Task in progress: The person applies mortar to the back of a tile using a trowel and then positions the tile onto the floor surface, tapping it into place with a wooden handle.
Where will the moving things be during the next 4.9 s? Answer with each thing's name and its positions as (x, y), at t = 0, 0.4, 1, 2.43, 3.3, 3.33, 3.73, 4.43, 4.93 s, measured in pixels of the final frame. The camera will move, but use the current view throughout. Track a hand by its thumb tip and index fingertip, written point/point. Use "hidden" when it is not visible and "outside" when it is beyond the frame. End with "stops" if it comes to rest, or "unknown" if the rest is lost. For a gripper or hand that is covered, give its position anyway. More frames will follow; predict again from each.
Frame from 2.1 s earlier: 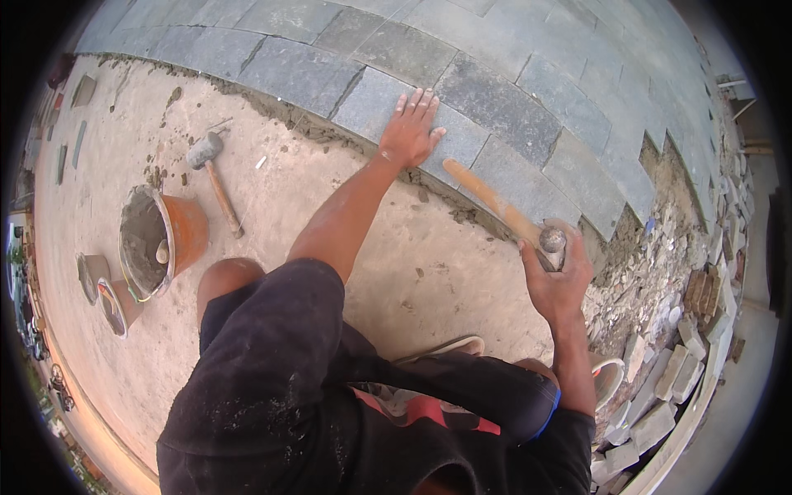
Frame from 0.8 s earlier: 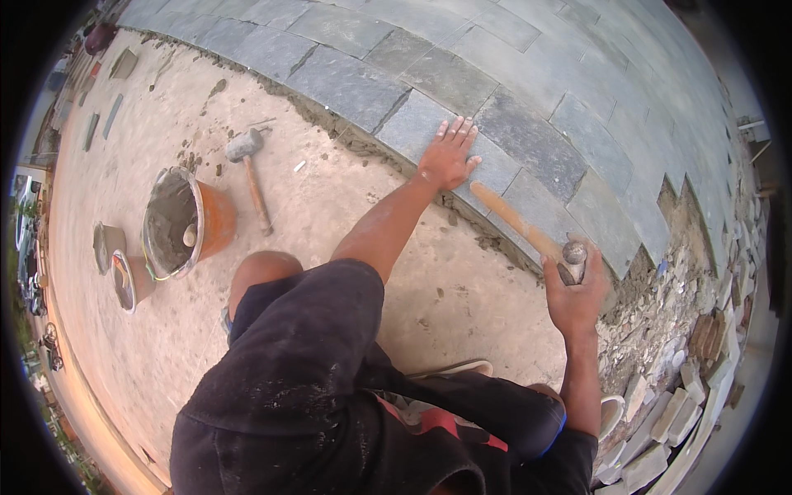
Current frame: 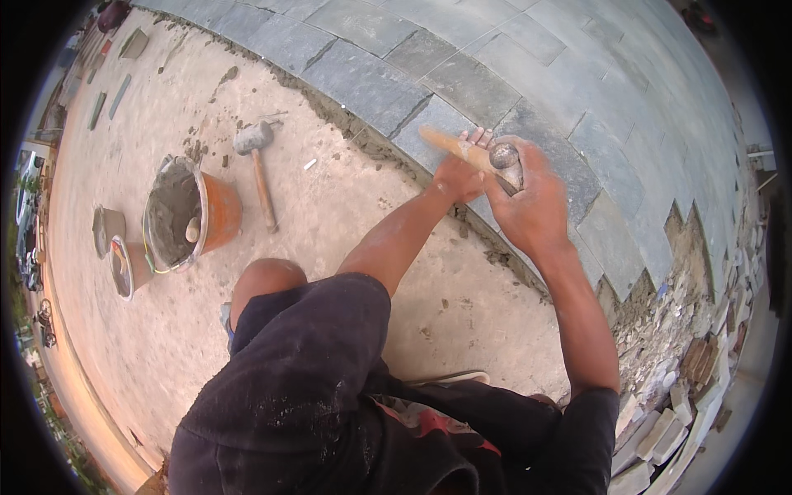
ball-peen hammer with light wooden handle: (475, 155) (467, 153) (460, 162) (429, 150) (548, 252) (548, 256) (556, 256) (610, 351) (563, 385)
left hand: (488, 174)/(496, 143) (489, 175)/(499, 145) (486, 175)/(494, 140) (494, 166)/(496, 142) (493, 170)/(492, 138) (494, 169)/(492, 137) (494, 169)/(492, 138) (498, 176)/(498, 146) (517, 249)/(534, 230)
right hand: (488, 174)/(504, 141) (481, 174)/(496, 144) (473, 184)/(490, 154) (441, 170)/(456, 142) (568, 285)/(590, 267) (568, 286)/(590, 268) (565, 289)/(587, 274) (607, 377)/(626, 375) (563, 402)/(578, 400)

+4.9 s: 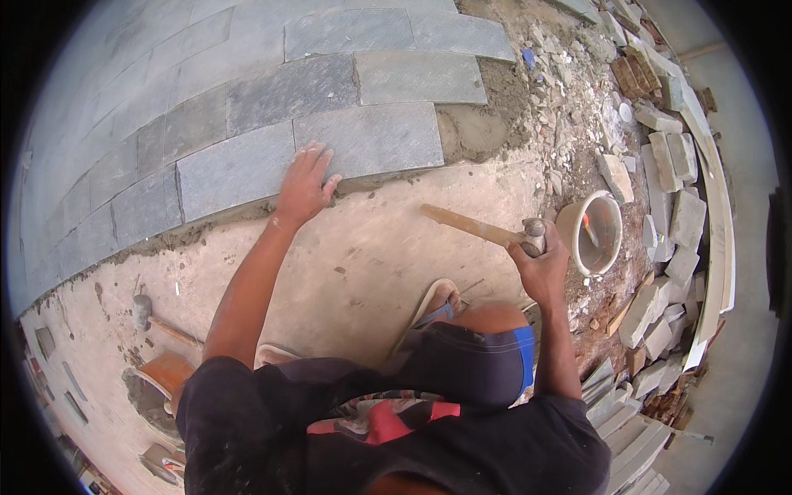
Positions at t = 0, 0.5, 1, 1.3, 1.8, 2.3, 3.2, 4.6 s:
ball-peen hammer with light wooden handle: (490, 231) (484, 228) (487, 228) (460, 245) (423, 247) (418, 256) stops
left hand: (335, 177)/(329, 151) (341, 175)/(335, 150) (342, 175)/(336, 152) (349, 174)/(342, 150) (302, 150)/(295, 135) (184, 190)/(177, 184) (159, 229)/(151, 229) (158, 232)/(150, 232)
right hand: (512, 242)/(528, 225) (500, 239)/(513, 222) (504, 238)/(518, 222) (499, 237)/(507, 224) (464, 219)/(470, 218) (457, 172)/(465, 151) (464, 156)/(471, 142) (470, 170)/(476, 162)

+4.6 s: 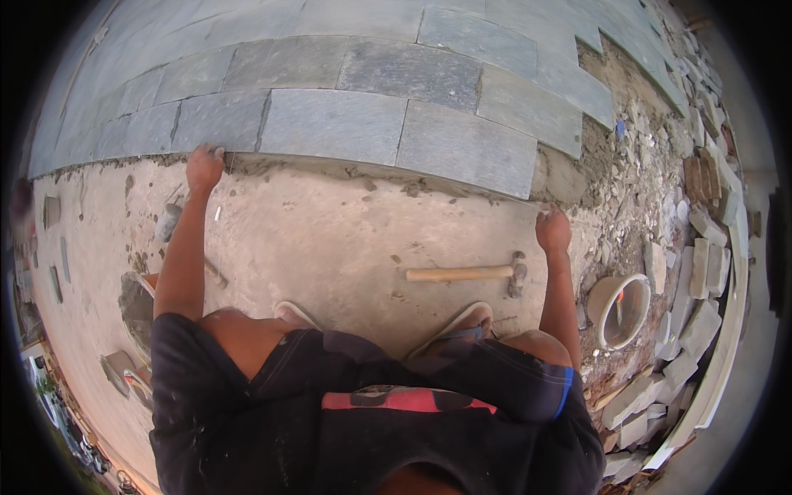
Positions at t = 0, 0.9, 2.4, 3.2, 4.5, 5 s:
ball-peen hammer with light wooden handle: (470, 273) (470, 273) (528, 178) (528, 175) (542, 161) (542, 171)
left hand: (221, 149)/(211, 146) (222, 143)/(210, 139) (446, 140)/(444, 105) (444, 140)/(441, 105) unknown
right hand: (542, 213)/(549, 207) (533, 246)/(546, 237) (553, 205)/(586, 176) (548, 195)/(578, 167) (567, 186)/(595, 169) (564, 197)/(595, 177)

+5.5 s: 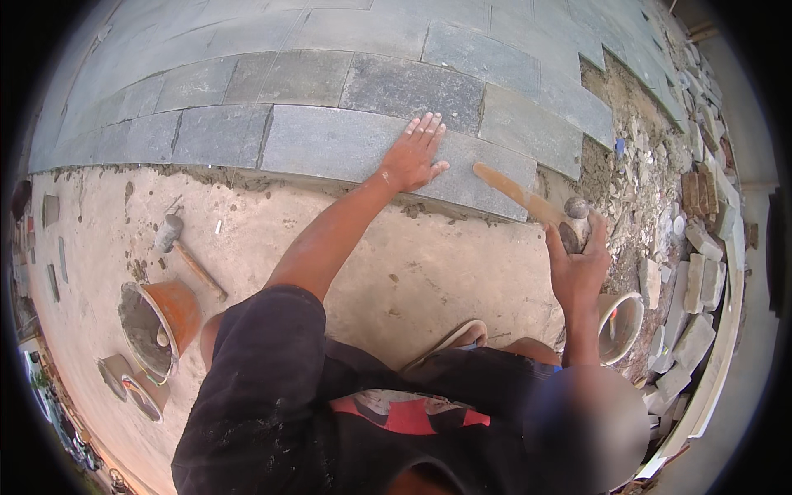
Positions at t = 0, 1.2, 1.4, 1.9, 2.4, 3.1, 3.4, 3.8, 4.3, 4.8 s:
ball-peen hammer with light wooden handle: (535, 204) (525, 198) (536, 201) (539, 202) (525, 200) (459, 180) (456, 185) (381, 159) (329, 164) (305, 141)
right hand: (550, 226)/(581, 204) (541, 222)/(572, 197) (550, 226)/(583, 201) (556, 224)/(586, 203) (540, 223)/(571, 199) (481, 208)/(508, 175) (482, 209)/(509, 176) (414, 183)/(439, 134) (352, 180)/(359, 135) (324, 154)/(329, 109)

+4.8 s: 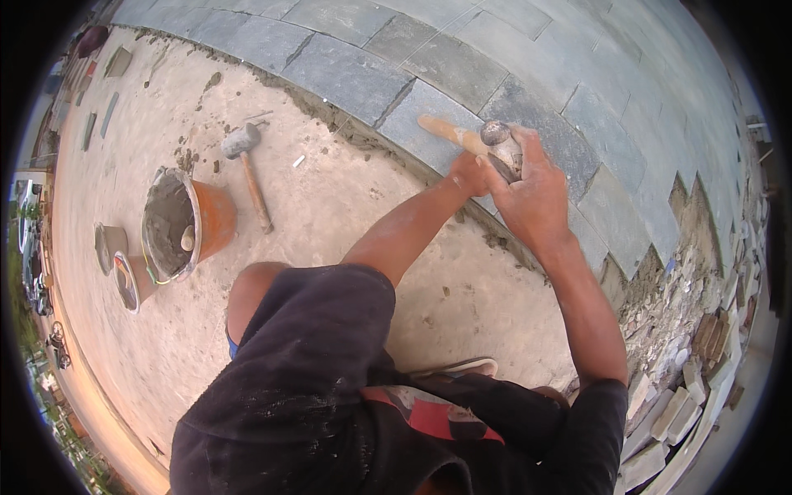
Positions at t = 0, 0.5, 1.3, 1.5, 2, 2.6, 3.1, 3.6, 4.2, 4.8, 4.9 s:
ball-peen hammer with light wooden handle: (473, 141) (403, 122) (355, 49) (311, 49) (308, 64) (237, 29) (234, 34) (251, 17) (252, 11) (270, 4) (273, 4)
left hand: (510, 161)/(519, 141) (515, 171)/(522, 140) (432, 79)/(432, 53) (396, 66)/(383, 42) (386, 64)/(385, 46) (327, 39)/(297, 34) (326, 44)/(300, 36) (330, 39)/(298, 32) (327, 34)/(296, 27) stops
right hand: (484, 163)/(509, 128) (420, 144)/(439, 106) (374, 64)/(400, 25) (324, 57)/(347, 19) (313, 70)/(330, 37) (242, 27)/outside (236, 33)/(245, 10) (252, 13)/outside (254, 10)/outside (276, 1)/outside (279, 1)/outside

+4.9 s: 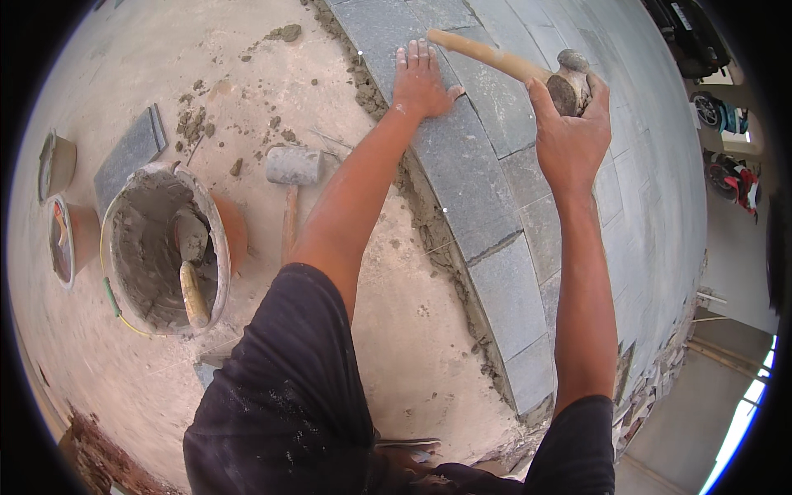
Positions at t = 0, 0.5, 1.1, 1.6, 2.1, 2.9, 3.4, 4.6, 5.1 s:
ball-peen hammer with light wooden handle: (512, 64) (566, 277) (549, 353) (551, 354) (551, 362) (565, 392) (551, 404) (548, 420) (550, 425)
left hand: (458, 85)/(428, 45) (495, 176)/(498, 140) (500, 243)/(516, 219) (498, 240)/(516, 217) (487, 241)/(508, 221) (491, 264)/(515, 241) (484, 301)/(514, 270) (499, 353)/(529, 335) (499, 352)/(532, 333)
right hand: (532, 81)/(576, 68) (578, 311)/(613, 298) (549, 378)/(577, 369) (552, 374)/(581, 365) (550, 382)/(577, 370) (565, 411)/(592, 400) (549, 424)/(572, 417) (549, 438)/(567, 434) (549, 441)/(566, 437)

